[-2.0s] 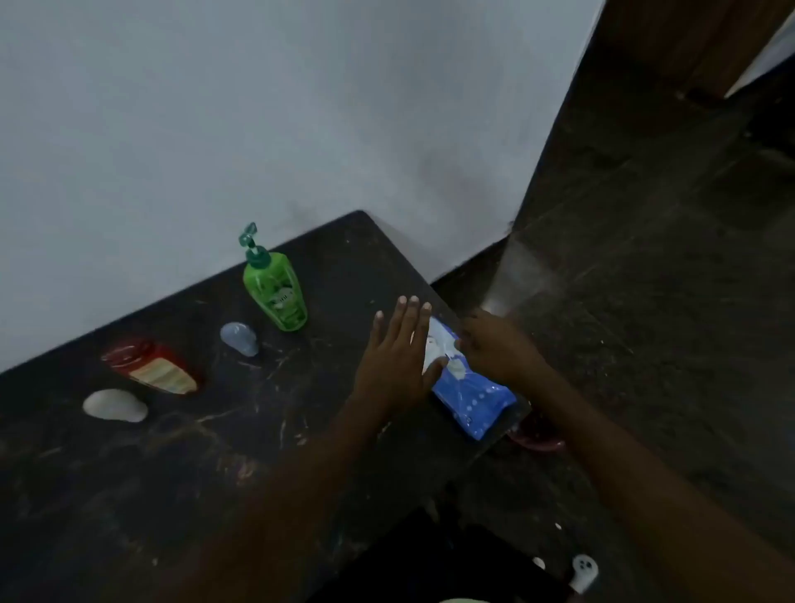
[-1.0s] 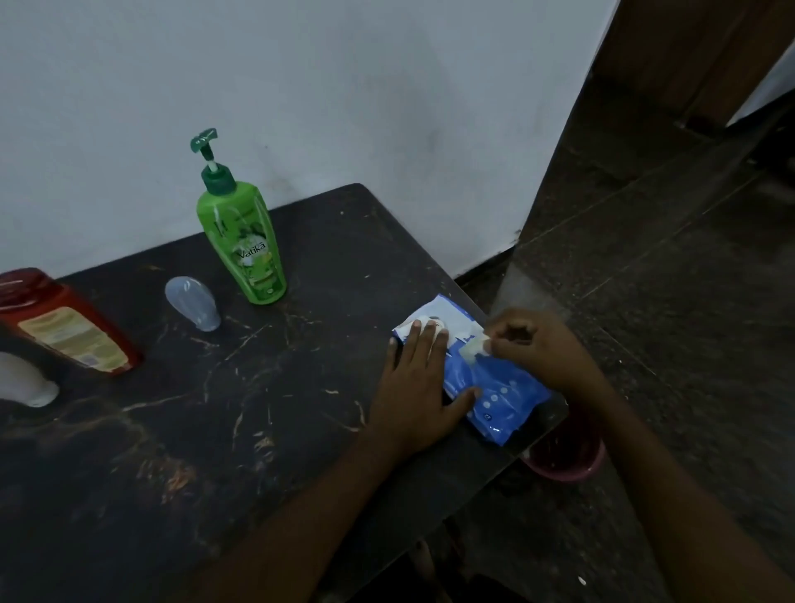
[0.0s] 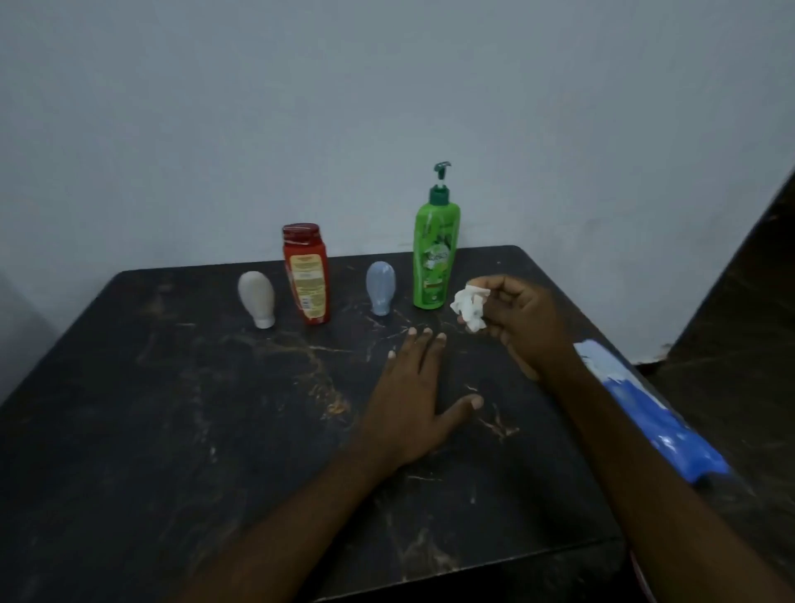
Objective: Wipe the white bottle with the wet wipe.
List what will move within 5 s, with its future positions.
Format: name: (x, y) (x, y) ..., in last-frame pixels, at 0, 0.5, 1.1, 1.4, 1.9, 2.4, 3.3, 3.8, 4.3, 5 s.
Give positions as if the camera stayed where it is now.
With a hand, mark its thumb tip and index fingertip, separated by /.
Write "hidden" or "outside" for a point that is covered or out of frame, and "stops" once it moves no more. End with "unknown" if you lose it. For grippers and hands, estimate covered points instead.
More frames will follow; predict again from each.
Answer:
white wet wipe: (470, 306) (341, 307) (324, 320) (332, 321) (368, 358) (442, 426) (433, 446) (424, 448) (424, 448) (439, 439)
small white bottle: (257, 298) (257, 298) (257, 298) (255, 290) (290, 351) (397, 427) (399, 440) stops
left hand: (478, 392)/(440, 330) (280, 350)/(265, 341) (290, 310)/(260, 267) (274, 308)/(255, 266) (306, 378)/(273, 317) (397, 457)/(384, 412) (385, 469)/(378, 432) (385, 470)/(373, 443) stops
right hand: (476, 301)/(470, 288) (342, 319)/(343, 294) (326, 327)/(324, 304) (333, 330)/(331, 305) (370, 373)/(369, 340) (443, 431)/(441, 412) (431, 444)/(433, 430) (431, 441)/(427, 434) (431, 445)/(421, 429) (427, 439)/(432, 419)

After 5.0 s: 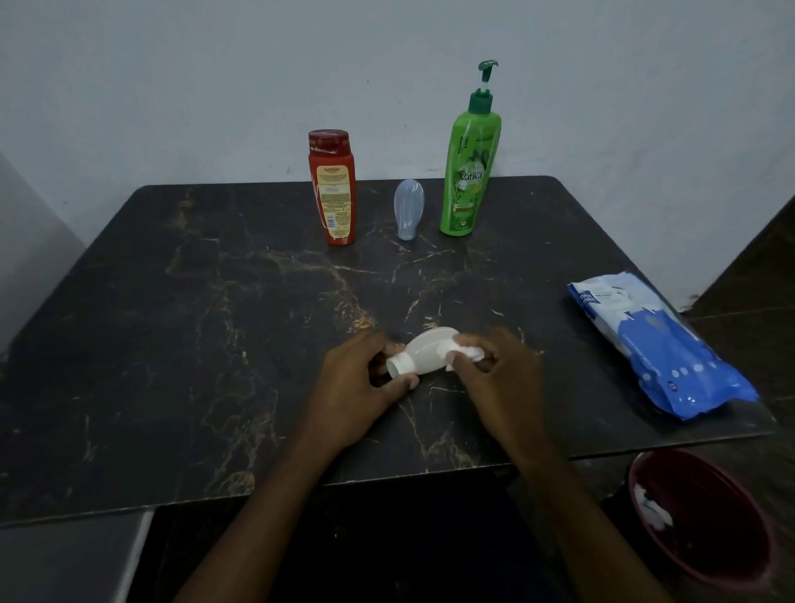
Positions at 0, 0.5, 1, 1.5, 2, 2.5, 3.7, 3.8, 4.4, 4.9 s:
white wet wipe: (466, 354) (473, 352) (472, 351) (469, 348) (464, 345) (469, 349) (468, 337) (454, 342) (472, 364) (459, 353)
right hand: (453, 354)/(459, 336) (466, 347)/(469, 336) (463, 344)/(466, 340) (471, 342)/(473, 331) (466, 343)/(469, 333) (455, 344)/(453, 333) (461, 331)/(456, 316) (450, 334)/(441, 325) (479, 357)/(476, 353) (456, 352)/(451, 333)

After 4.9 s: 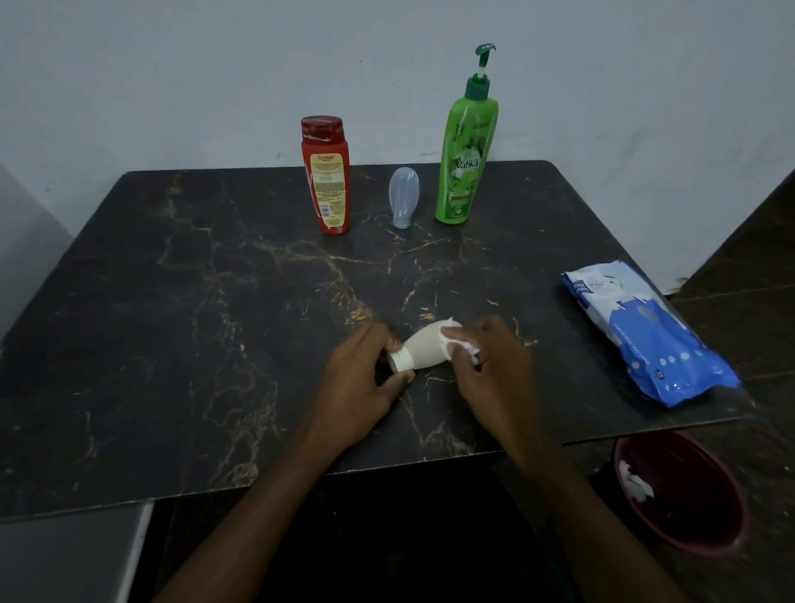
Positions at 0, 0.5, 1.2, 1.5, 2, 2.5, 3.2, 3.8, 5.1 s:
white wet wipe: (456, 344) (443, 354) (466, 338) (468, 344) (469, 353) (471, 354) (471, 353) (472, 350) (441, 335)
left hand: (410, 375)/(396, 354) (411, 375)/(395, 355) (401, 368)/(396, 349) (408, 358)/(396, 357) (407, 371)/(408, 344) (407, 371)/(407, 341) (410, 374)/(407, 346) (408, 377)/(404, 348) (406, 369)/(408, 352)
right hand: (453, 344)/(447, 325) (446, 352)/(436, 335) (468, 343)/(461, 321) (467, 345)/(465, 327) (465, 352)/(460, 336) (475, 349)/(474, 335) (474, 348)/(470, 335) (476, 344)/(473, 331) (437, 339)/(433, 330)

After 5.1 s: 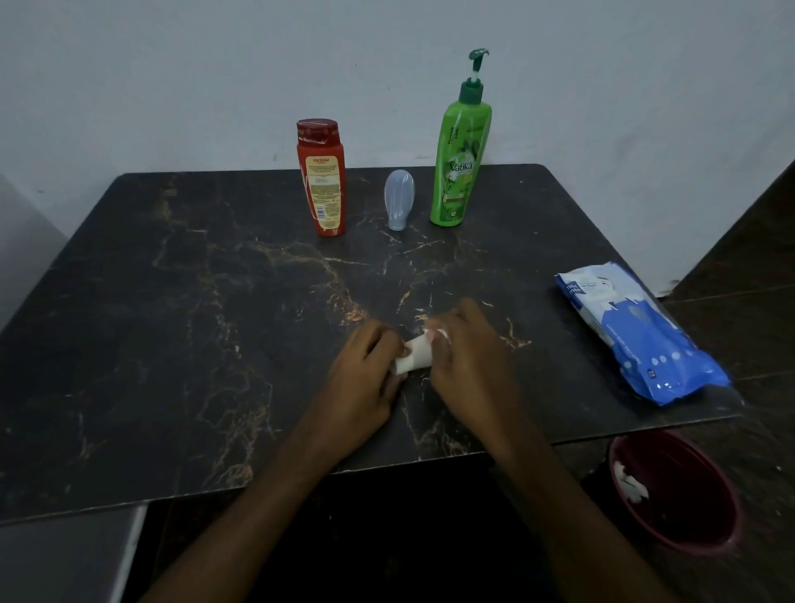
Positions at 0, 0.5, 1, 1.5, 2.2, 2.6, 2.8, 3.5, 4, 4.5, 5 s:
white wet wipe: (436, 334) (469, 337) (424, 342) (462, 324) (466, 347) (487, 311) (458, 318) (439, 317) (444, 337) (468, 307) (428, 325)
small white bottle: (417, 353) (434, 349) (417, 355) (436, 345) (430, 324) (421, 324) (415, 319) (413, 332) (427, 323) (425, 327) (414, 331)
left hand: (401, 368)/(403, 352) (404, 370)/(405, 355) (404, 371)/(410, 346) (406, 364)/(414, 339) (405, 355)/(398, 329) (403, 350)/(391, 332) (397, 344)/(393, 330) stops
right hand: (432, 339)/(427, 330) (476, 329)/(464, 318) (432, 333)/(416, 323) (466, 317)/(454, 313) (468, 339)/(457, 329) (496, 306)/(493, 289) (456, 317)/(457, 295) (464, 315)/(445, 298) (443, 332)/(430, 308) (477, 301)/(465, 289) (449, 329)/(434, 310)

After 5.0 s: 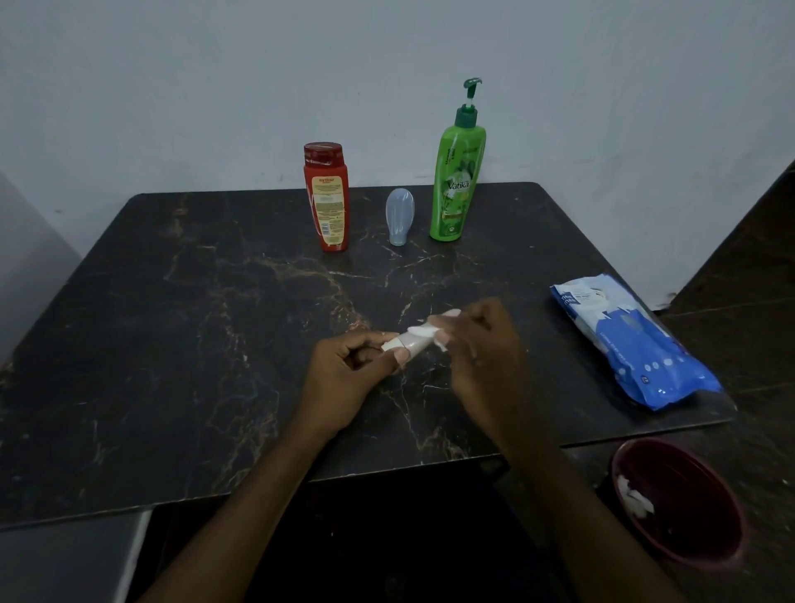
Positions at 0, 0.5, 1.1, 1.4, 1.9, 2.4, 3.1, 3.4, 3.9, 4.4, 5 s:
white wet wipe: (429, 333) (428, 370) (454, 355) (438, 341) (427, 360) (443, 359) (412, 340) (439, 358) (433, 369) (428, 339) (424, 361)
small white bottle: (415, 339) (391, 337) (394, 349) (389, 350) (384, 348) (390, 350) (393, 354) (397, 354) (392, 358) (396, 367) (386, 354)
left hand: (402, 352)/(400, 336) (382, 335)/(370, 312) (398, 336)/(407, 332) (406, 359)/(398, 340) (399, 360)/(393, 338) (400, 364)/(390, 348) (404, 364)/(397, 343) (405, 367)/(387, 349) (408, 370)/(387, 348) (405, 384)/(386, 359) (413, 367)/(379, 349)
right hand: (449, 336)/(434, 319) (427, 362)/(423, 357) (447, 346)/(442, 333) (438, 340)/(436, 329) (424, 358)/(417, 356) (427, 353)/(420, 348) (424, 346)/(416, 338) (434, 355)/(428, 347) (425, 364)/(419, 354) (417, 339)/(411, 351) (439, 369)/(413, 360)

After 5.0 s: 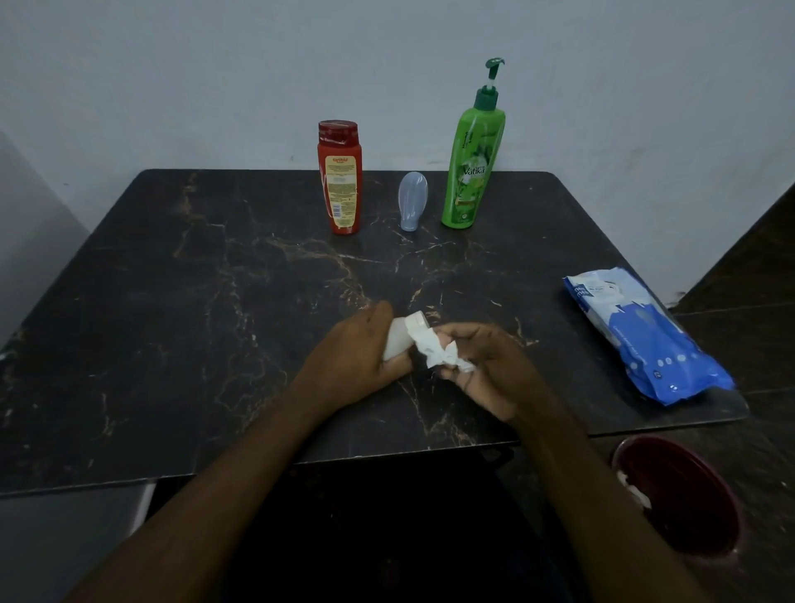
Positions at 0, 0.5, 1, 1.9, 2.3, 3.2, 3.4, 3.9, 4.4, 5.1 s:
white wet wipe: (435, 347) (402, 326) (424, 331) (431, 355) (432, 357) (437, 343) (425, 343) (431, 352) (427, 352) (421, 348)
left hand: (423, 352)/(389, 333) (411, 344)/(395, 333) (408, 351)/(404, 342) (399, 357)/(385, 352) (401, 357)/(387, 352) (398, 352)/(384, 348) (398, 350)/(389, 346) (399, 352)/(387, 348) (400, 355)/(388, 350) (402, 359)/(392, 313)
right hand: (450, 355)/(424, 345) (419, 341)/(409, 323) (432, 329)/(420, 309) (425, 336)/(420, 337) (423, 337)/(418, 338) (432, 329)/(427, 321) (417, 326)/(411, 306) (419, 335)/(422, 332) (414, 332)/(417, 333) (416, 325)/(417, 324)

